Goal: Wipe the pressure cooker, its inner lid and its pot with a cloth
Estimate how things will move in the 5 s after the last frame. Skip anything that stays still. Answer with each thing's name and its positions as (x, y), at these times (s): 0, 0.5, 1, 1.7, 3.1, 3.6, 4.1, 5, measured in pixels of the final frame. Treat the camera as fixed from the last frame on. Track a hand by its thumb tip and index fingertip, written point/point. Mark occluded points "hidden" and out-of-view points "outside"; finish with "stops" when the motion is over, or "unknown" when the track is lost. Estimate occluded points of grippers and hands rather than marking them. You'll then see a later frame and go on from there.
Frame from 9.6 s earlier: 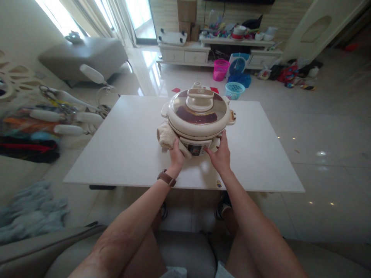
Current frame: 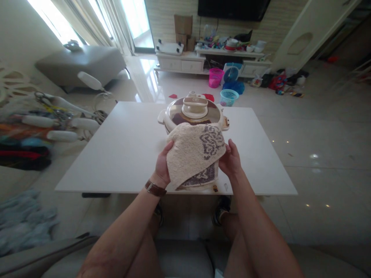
beige cloth with dark pattern: (195, 154) (199, 155) (201, 155) (216, 160) (214, 127) (221, 110) (222, 124) (223, 145)
left hand: (174, 141)/(188, 141) (176, 151)/(189, 145) (186, 161)/(196, 145) (194, 161)/(206, 152) (182, 152)/(184, 149) (170, 146)/(172, 143) (165, 147)/(165, 143) (173, 139)/(170, 131)
right hand: (227, 137)/(218, 142) (236, 141)/(234, 137) (225, 148)/(226, 144) (243, 171)/(245, 175) (206, 140)/(209, 135) (215, 114)/(217, 115) unknown

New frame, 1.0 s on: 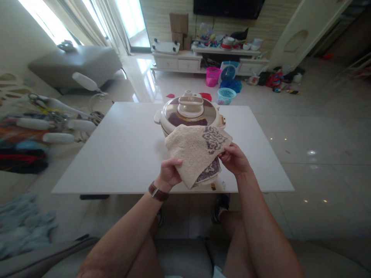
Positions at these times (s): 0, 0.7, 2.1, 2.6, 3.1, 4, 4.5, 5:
beige cloth with dark pattern: (197, 154) (212, 159) (210, 126) (217, 108) (218, 123) (220, 144) (216, 150) (205, 158)
left hand: (182, 161)/(192, 144) (190, 161)/(202, 151) (178, 152)/(181, 148) (166, 146)/(168, 143) (162, 147)/(161, 143) (170, 139)/(166, 131) stops
right hand: (221, 147)/(222, 143) (238, 169)/(239, 173) (202, 139)/(205, 134) (211, 113)/(213, 114) unknown

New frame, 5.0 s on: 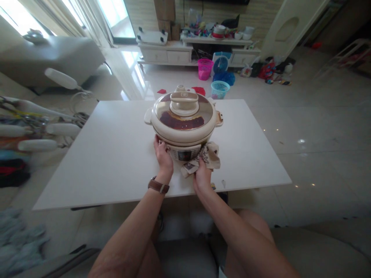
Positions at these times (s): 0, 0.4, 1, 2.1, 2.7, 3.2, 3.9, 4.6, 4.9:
beige cloth with dark pattern: (203, 158) (212, 153) (215, 149) stops
left hand: (164, 142)/(159, 132) (163, 143)/(157, 133) (165, 143)/(158, 133) (175, 151)/(159, 138) (175, 151)/(159, 137) (175, 151)/(159, 137) (176, 153)/(160, 137) (173, 152)/(160, 137) (167, 149)/(158, 138)
right hand: (201, 156)/(204, 153) (210, 152)/(210, 149) (211, 149)/(213, 146) (211, 149)/(213, 146) (210, 149)/(211, 145) (197, 151)/(206, 145) (195, 150)/(204, 144) (207, 145)/(210, 142) unknown

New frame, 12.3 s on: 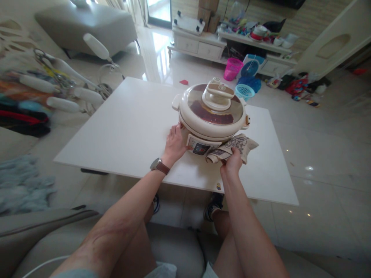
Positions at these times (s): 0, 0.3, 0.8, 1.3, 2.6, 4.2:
beige cloth with dark pattern: (234, 148) (234, 148) (234, 148) (233, 148) (239, 142) (195, 137)
left hand: (191, 145)/(183, 122) (190, 146)/(182, 122) (196, 149)/(181, 122) (198, 149)/(182, 124) (190, 142)/(183, 124) (161, 127)/(157, 125)
right hand: (232, 148)/(233, 146) (232, 148)/(233, 146) (232, 148)/(232, 146) (231, 148)/(231, 146) (231, 145)/(232, 143) (194, 151)/(187, 141)

